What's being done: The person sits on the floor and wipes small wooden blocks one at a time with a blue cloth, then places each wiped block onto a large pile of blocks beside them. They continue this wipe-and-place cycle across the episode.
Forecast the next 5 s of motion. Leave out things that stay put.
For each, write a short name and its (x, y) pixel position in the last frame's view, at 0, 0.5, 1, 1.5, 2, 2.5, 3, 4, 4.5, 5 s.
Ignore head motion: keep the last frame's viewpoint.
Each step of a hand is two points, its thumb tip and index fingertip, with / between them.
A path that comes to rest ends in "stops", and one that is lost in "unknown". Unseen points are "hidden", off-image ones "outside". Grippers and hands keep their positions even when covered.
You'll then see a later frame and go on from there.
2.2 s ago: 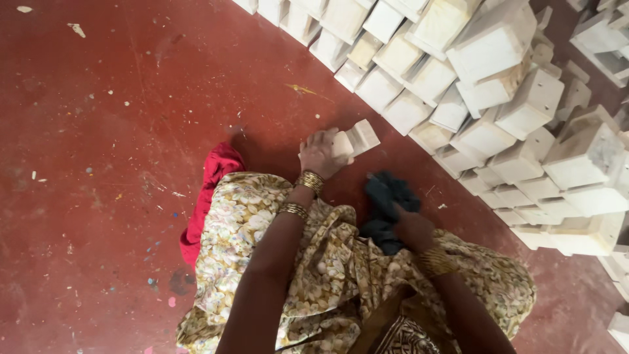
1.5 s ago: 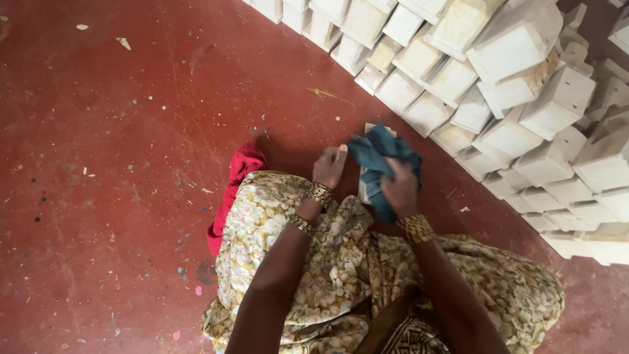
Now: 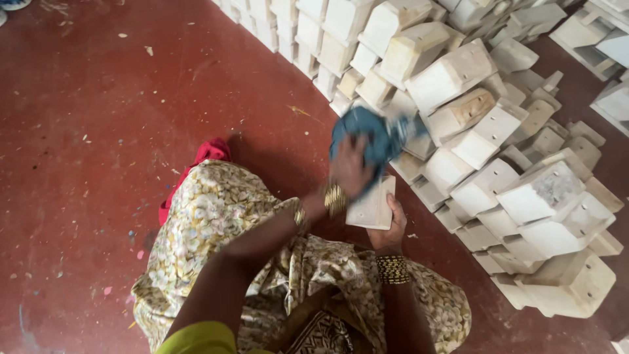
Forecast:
blue cloth: (366, 143) (350, 199) (333, 158) (336, 141) (303, 188) (311, 194) (313, 199) (329, 198) (316, 179) (296, 166)
pale wooden block: (374, 199) (383, 183) (357, 198) (347, 186) (442, 200) outside (452, 289) (444, 265) stops
pale wooden block: (490, 132) (490, 132) (490, 132) (490, 132) (490, 132) (490, 132) (490, 132) (502, 134) (483, 128) (331, 184)
left hand: (373, 166)/(364, 136) (344, 211)/(344, 184) (325, 180)/(334, 172) (325, 161)/(329, 144) (297, 171)/(294, 171) (303, 183)/(303, 181) (306, 189)/(305, 188) (322, 184)/(324, 185) (305, 166)/(307, 164) (292, 158)/(294, 161)
right hand: (391, 198)/(378, 187) (386, 191)/(394, 178) (350, 202)/(388, 178) (340, 203)/(364, 174) (424, 221)/(474, 215) outside (463, 350)/(479, 340) (487, 140)/(560, 130) (503, 187)/(551, 177) (344, 222)/(363, 194)

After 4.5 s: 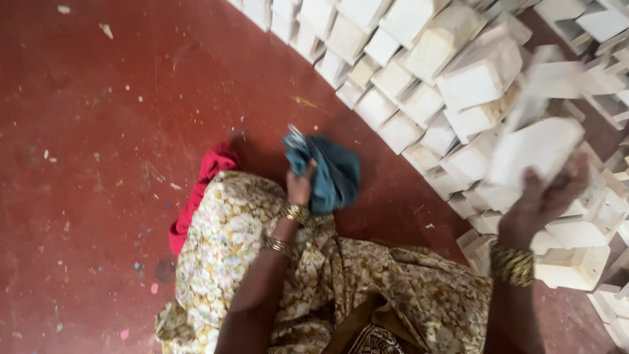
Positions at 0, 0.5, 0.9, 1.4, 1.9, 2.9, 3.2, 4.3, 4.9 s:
blue cloth: (326, 172) (303, 160) (358, 174) (288, 163) (321, 156) (340, 191) (339, 197) (342, 191) (345, 191)
pale wooden block: (536, 128) (354, 181) (352, 189) (353, 178) (352, 191) (421, 207) (437, 219) (523, 273) (523, 273)
left hand: (314, 159)/(313, 156) (300, 152)/(300, 154) (367, 183)/(352, 194) (283, 153)/(271, 162) (328, 178)/(324, 161) (327, 180)/(320, 175) (336, 215)/(332, 189) (329, 182)/(327, 162) (332, 188)/(336, 172)
right hand: (528, 175)/(576, 164) (361, 214)/(378, 184) (359, 220)/(375, 196) (353, 210)/(368, 179) (347, 213)/(360, 182) (426, 231)/(442, 194) (439, 238)/(456, 208) (485, 162)/(511, 149) (530, 110)/(563, 104)

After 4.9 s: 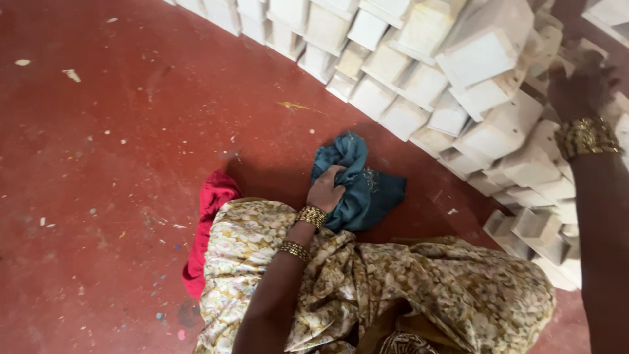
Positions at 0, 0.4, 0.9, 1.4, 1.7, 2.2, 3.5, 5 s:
blue cloth: (356, 187) (351, 180) (353, 182) (355, 181) (342, 165) (313, 153) (349, 223) (416, 193)
gray-stained wooden block: (607, 113) (600, 141) (593, 137) (566, 143) (467, 188) (375, 189) (369, 180) (365, 186)
left hand: (342, 187)/(342, 169) (336, 186)/(337, 168) (341, 185)/(342, 168) (366, 210)/(354, 167) (334, 175)/(330, 161) (312, 160)/(304, 148) (346, 185)/(336, 158) (365, 199)/(356, 163)
right hand: (549, 61)/(588, 47) (575, 125)/outside (577, 125)/outside (559, 131)/outside (461, 200)/(514, 167) (365, 204)/(396, 165) (349, 224)/(358, 196) (373, 191)/(375, 160)

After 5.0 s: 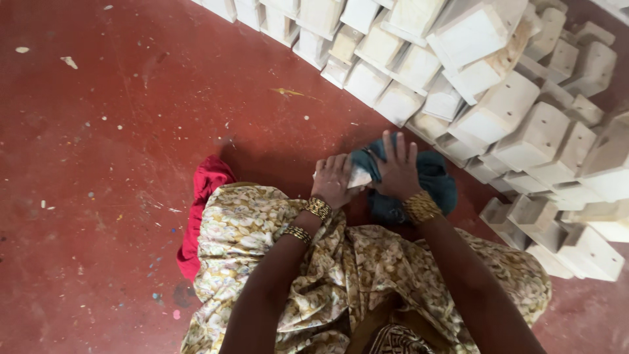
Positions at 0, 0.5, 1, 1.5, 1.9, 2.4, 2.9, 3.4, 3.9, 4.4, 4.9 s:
blue cloth: (413, 182) (413, 192) (430, 177) (439, 189) (409, 201) (266, 153) (284, 154) (289, 158) (303, 161) (313, 162) (303, 159)
gray-stained wooden block: (360, 174) (368, 171) (367, 166) (367, 167) (367, 169) (353, 178) (364, 178) (431, 181) (455, 176) (474, 183) (474, 183)
pale wooden block: (609, 159) (609, 159) (609, 159) (609, 159) (609, 159) (609, 159) (609, 159) (609, 159) (609, 159) outside (485, 164)
left hand: (361, 188)/(352, 152) (361, 188)/(351, 151) (359, 189)/(349, 151) (359, 190)/(348, 153) (362, 181)/(349, 146) (254, 146)/(262, 137) (280, 144)/(271, 134) (289, 149)/(279, 139) (307, 154)/(299, 144) (313, 156)/(311, 147) (306, 151)/(298, 142)
right hand: (370, 181)/(372, 148) (359, 213)/(358, 202) (426, 163)/(414, 138) (398, 181)/(397, 160) (412, 194)/(416, 179) (337, 151)/(353, 128) (340, 173)/(351, 165) (440, 195)/(451, 162) (463, 195)/(475, 172) (603, 156)/outside (442, 190)/(492, 171)

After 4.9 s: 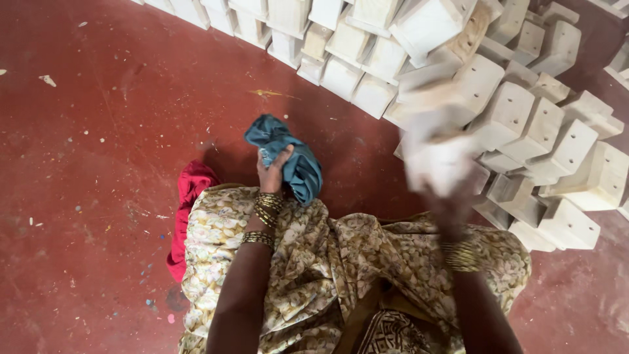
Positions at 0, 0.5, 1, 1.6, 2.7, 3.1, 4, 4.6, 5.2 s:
blue cloth: (286, 158) (298, 143) (329, 176) (330, 170) (298, 167) (305, 170) stops
pale wooden block: (437, 143) (335, 161) (319, 173) (322, 164) (454, 154) (451, 154) (468, 164) (476, 165) (476, 165)
pale wooden block: (568, 146) (568, 146) (568, 146) (568, 146) (568, 146) (568, 146) (568, 146) (568, 146) (577, 134)
left hand: (288, 150)/(281, 141) (306, 153)/(292, 133) (325, 164)/(321, 161) (343, 197)/(340, 174) (290, 155)/(292, 150) (298, 158)/(301, 155) (297, 164)/(300, 160) stops
right hand: (421, 176)/(465, 154) (342, 192)/(355, 162) (341, 201)/(346, 172) (332, 198)/(357, 157) (469, 175)/(486, 141) (450, 168)/(455, 150) (398, 163)/(408, 145) (433, 153)/(447, 138) (545, 144)/(584, 135)

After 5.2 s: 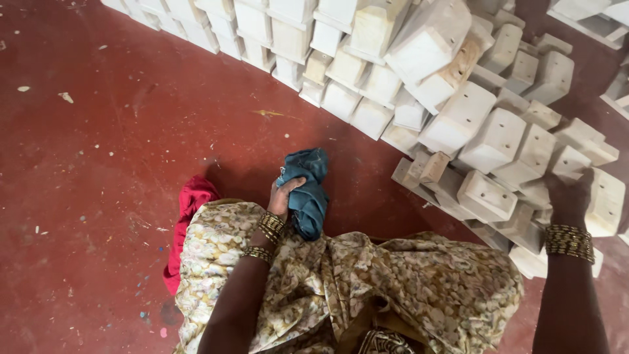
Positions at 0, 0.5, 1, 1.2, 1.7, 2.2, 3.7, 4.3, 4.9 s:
blue cloth: (306, 192) (299, 185) (267, 167) (276, 171) (336, 178) (283, 183) (311, 188) (306, 193) (306, 193)
pale wooden block: (572, 160) (598, 163) (383, 171) (338, 189) (347, 201) (332, 187) (365, 144) stops
left hand: (301, 180)/(303, 176) (291, 175)/(295, 168) (255, 163)/(259, 158) (273, 164)/(274, 159) (355, 195)/(346, 175) (285, 173)/(268, 173) (319, 183)/(308, 170) (310, 190)/(305, 179) (309, 191)/(306, 181)
right hand: (541, 169)/(580, 161) (600, 174)/outside (405, 197)/(423, 171) (356, 212)/(367, 183) (352, 219)/(359, 193) (346, 213)/(356, 183) (376, 154)/(377, 135) (523, 143)/(558, 145) (524, 147)/(572, 148)

